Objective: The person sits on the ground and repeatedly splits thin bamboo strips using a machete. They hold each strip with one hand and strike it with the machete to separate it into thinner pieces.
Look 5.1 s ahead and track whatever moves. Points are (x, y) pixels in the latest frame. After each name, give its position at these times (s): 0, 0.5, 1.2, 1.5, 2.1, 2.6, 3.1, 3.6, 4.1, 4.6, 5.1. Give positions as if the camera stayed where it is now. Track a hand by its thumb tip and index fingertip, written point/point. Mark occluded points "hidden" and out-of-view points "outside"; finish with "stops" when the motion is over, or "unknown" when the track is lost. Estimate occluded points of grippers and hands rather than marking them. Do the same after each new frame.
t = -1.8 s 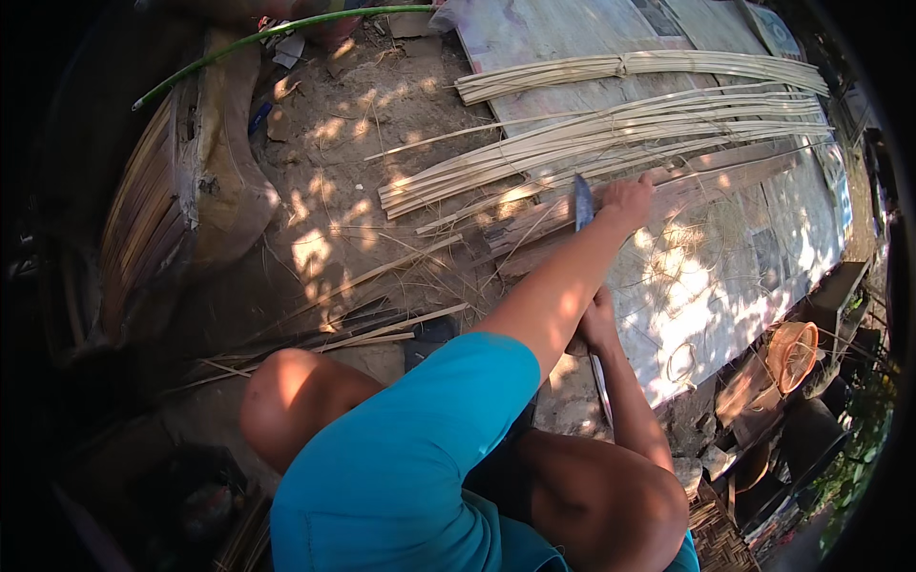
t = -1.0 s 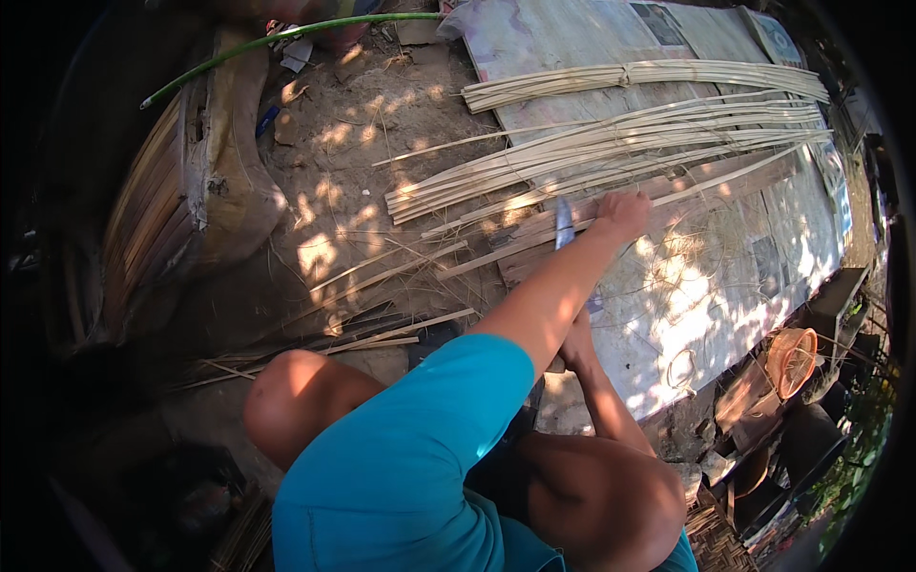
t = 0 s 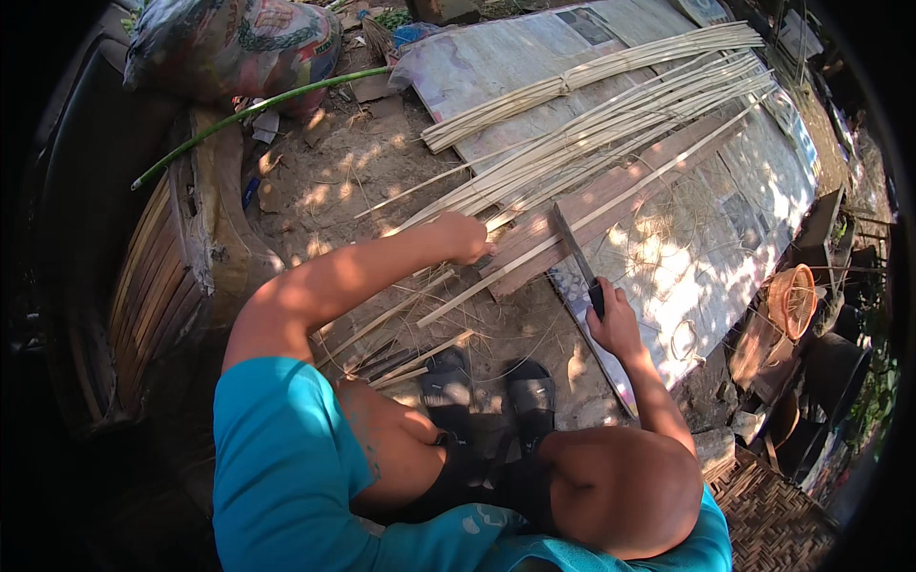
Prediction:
machete with black handle: (580, 257) (600, 231) (621, 227) (650, 224) (583, 243) (524, 266) (471, 309) (471, 320) (472, 302) (562, 239) (656, 216)
thin bamboo strip: (608, 204) (609, 219) (591, 213) (588, 229) (586, 230) (571, 225) (568, 247) (557, 240) (544, 237) (546, 236) (543, 246)
left hand: (497, 252)/(470, 244) (436, 313)/(429, 331) (416, 318)/(404, 323) (409, 338)/(395, 346) (436, 324)/(428, 329) (372, 342)/(366, 349) (418, 331)/(407, 325) (431, 311)/(424, 320) (438, 312)/(427, 310) (365, 351)/(358, 364) (378, 343)/(373, 347)
right hand: (592, 311)/(602, 277) (602, 266)/(612, 257) (622, 258)/(629, 257) (645, 255)/(653, 257) (589, 280)/(598, 271) (579, 277)/(588, 266) (505, 346)/(509, 322) (509, 348)/(513, 325) (506, 335)/(509, 314) (574, 277)/(584, 267) (651, 245)/(656, 246)

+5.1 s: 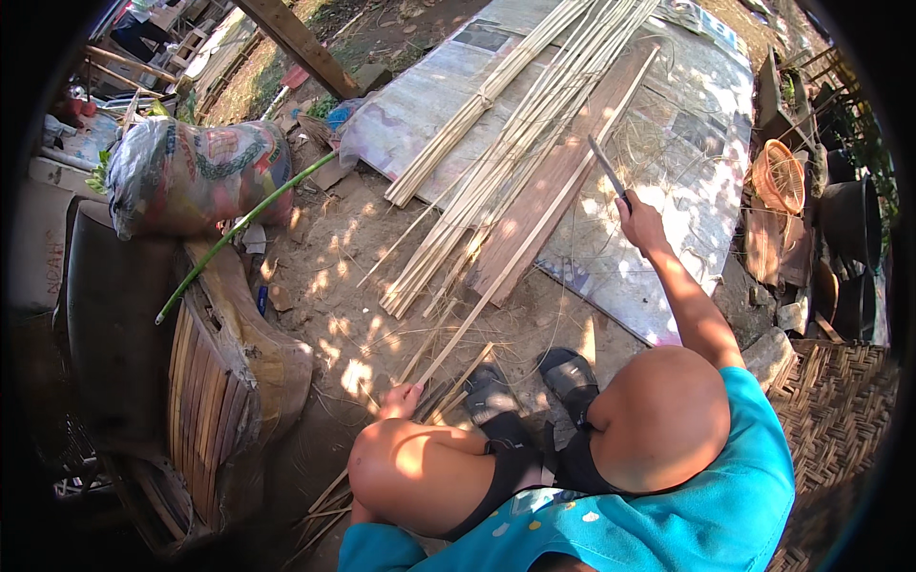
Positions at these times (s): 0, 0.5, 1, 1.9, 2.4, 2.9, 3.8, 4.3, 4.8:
machete with black handle: (611, 173) (567, 199) (589, 188) (535, 231) (483, 325) (496, 309) (546, 230) (556, 212) (503, 284)
thin bamboo strip: (525, 243) (525, 231) (515, 249) (512, 262) (499, 280) (501, 274) (497, 299) (476, 308) (455, 342)
left hand: (420, 384)/(418, 390) (453, 337)/(453, 349) (422, 382)/(421, 390) (433, 364)/(430, 377) (457, 336)/(447, 341) (465, 324)/(461, 337) (443, 369)/(438, 377) (462, 340)/(452, 345) (447, 356)/(444, 368)
right hand: (618, 199)/(625, 199) (584, 229)/(590, 225) (601, 217)/(607, 213) (558, 259)/(563, 248) (525, 324)/(524, 302) (536, 328)/(536, 306) (569, 261)/(573, 247) (575, 241)/(578, 229) (557, 271)/(563, 258)

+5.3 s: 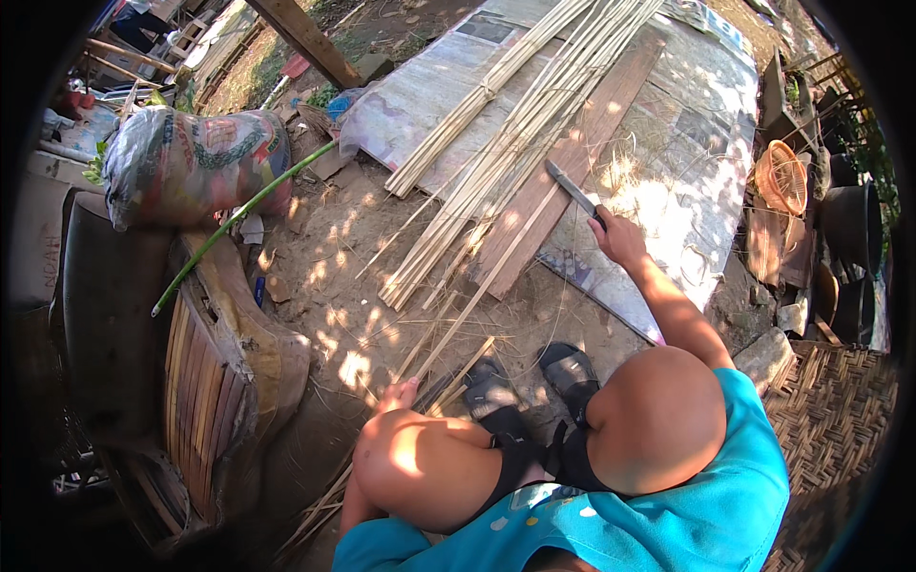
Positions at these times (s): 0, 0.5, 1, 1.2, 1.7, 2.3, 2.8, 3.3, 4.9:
machete with black handle: (574, 192) (521, 249) (576, 189) (540, 226) (502, 271) (565, 204) (568, 217) (557, 239) (506, 289)
thin bamboo strip: (429, 360) (437, 345) (435, 350) (435, 342) (435, 340) (431, 355) (363, 355) (463, 175) (576, 169)
left hand: (414, 379)/(409, 401) (451, 335)/(440, 339) (441, 340)/(439, 352) (440, 334)/(436, 344) (450, 324)/(448, 333) (440, 334)/(441, 359) (362, 354)/(361, 353) (460, 195)/(459, 194) (563, 181)/(561, 182)
right hand: (591, 224)/(596, 215) (549, 275)/(552, 260) (590, 220)/(599, 216) (562, 256)/(566, 242) (552, 270)/(557, 256) (580, 234)/(588, 226) (581, 250)/(586, 240) (569, 273)/(574, 261) (547, 337)/(538, 334)

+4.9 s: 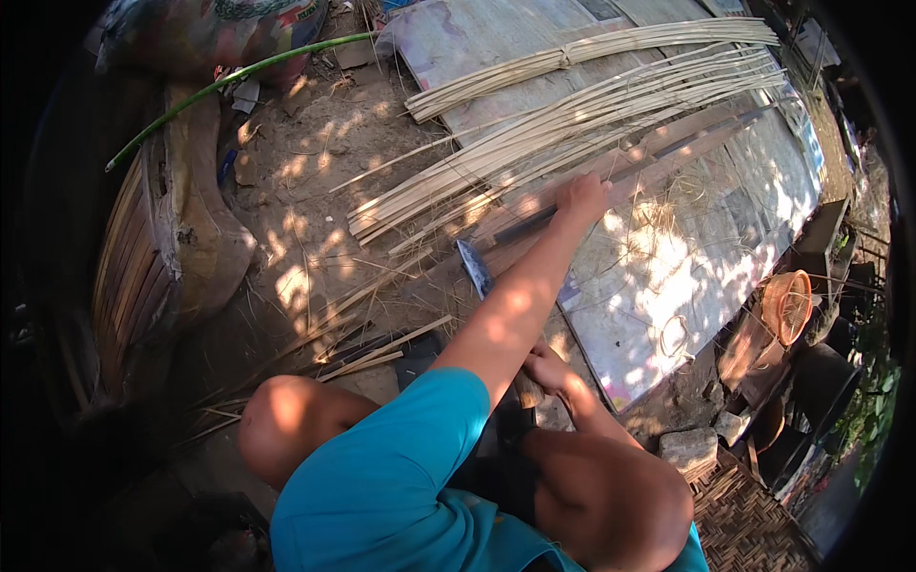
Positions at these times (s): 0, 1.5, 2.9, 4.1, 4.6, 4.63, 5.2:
machete with black handle: (479, 277) (407, 332) (421, 313) (457, 273) (445, 279) (512, 241) (679, 208)
thin bamboo strip: (607, 182) (590, 173) (590, 172) (575, 190) (537, 198) (552, 201) (569, 194)
left hand: (588, 188)/(584, 186) (593, 179)/(584, 176) (599, 179)/(580, 179) (401, 302)/(389, 300) (388, 312)/(382, 328) (383, 316)/(377, 332) (355, 339)/(349, 349)
right hand: (504, 348)/(495, 339) (476, 360)/(471, 330) (462, 357)/(461, 335) (526, 281)/(536, 263) (531, 291)/(542, 275) (556, 271)/(568, 257) (631, 243)/(639, 243)

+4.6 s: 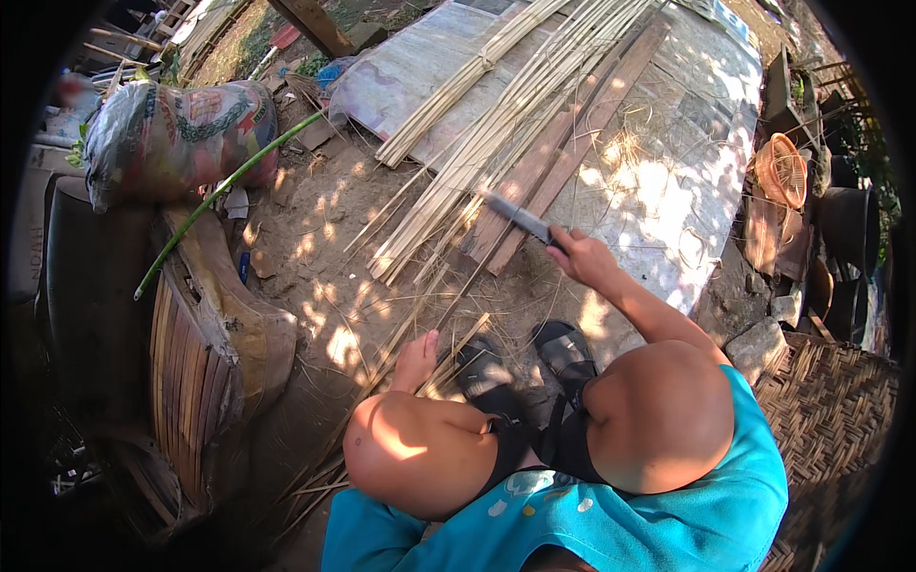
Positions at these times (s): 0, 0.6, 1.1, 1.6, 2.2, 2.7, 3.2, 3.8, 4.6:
machete with black handle: (524, 220) (652, 136) (514, 234) (486, 297) (591, 155) (632, 140) (524, 209) (622, 143) (549, 193)
thin bamboo strip: (545, 176) (558, 165) (550, 170) (544, 186) (533, 189) (541, 199) (528, 184) (520, 217) (514, 218)
left hand: (437, 326)/(436, 344) (418, 355)/(415, 368) (404, 341)/(403, 356) (439, 311)/(428, 318) (425, 344)/(422, 355) (425, 344)/(415, 351) (411, 333)/(402, 348) (393, 356)/(387, 373) (408, 345)/(407, 356)
right hand: (570, 230)/(576, 216) (626, 184)/(633, 182) (551, 235)/(552, 220) (550, 260)/(551, 241) (599, 193)/(606, 184) (621, 174)/(628, 170) (560, 233)/(563, 216) (624, 177)/(631, 173) (574, 232)/(578, 215)

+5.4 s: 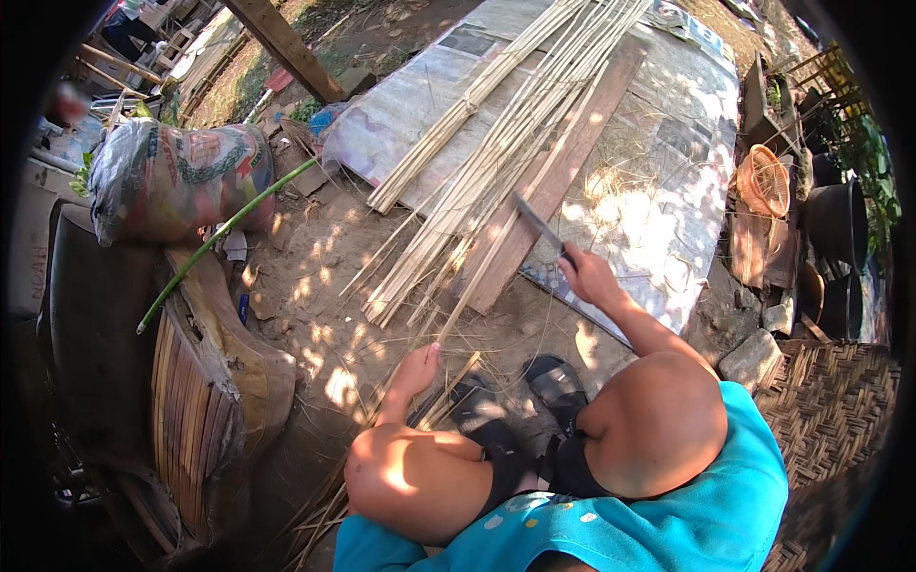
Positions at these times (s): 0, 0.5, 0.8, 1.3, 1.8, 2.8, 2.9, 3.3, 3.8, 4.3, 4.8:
machete with black handle: (542, 227) (543, 219) (503, 280) (500, 282) (587, 193) (503, 264) (533, 223) (550, 214) (540, 225) (480, 317) (506, 262)
thin bamboo strip: (498, 240) (501, 268) (490, 289) (480, 285) (476, 305) (455, 323) (443, 343) (449, 345) (421, 366) (441, 341) (432, 350)
left hand: (441, 345)/(437, 361) (420, 385)/(416, 398) (439, 362)/(431, 365) (441, 334)/(440, 347) (406, 386)/(403, 406) (418, 375)/(419, 394) (402, 392)/(403, 412) (432, 359)/(432, 376) (411, 382)/(410, 397) (448, 342)/(440, 346) (441, 339)/(438, 349)
right hand: (574, 257)/(578, 246) (569, 241)/(576, 232) (539, 297)/(541, 278) (544, 296)/(546, 279) (597, 227)/(603, 219) (533, 302)/(532, 283) (555, 250)/(558, 235) (563, 249)/(566, 235) (577, 239)/(581, 227) (532, 319)/(530, 300) (537, 296)/(538, 277)

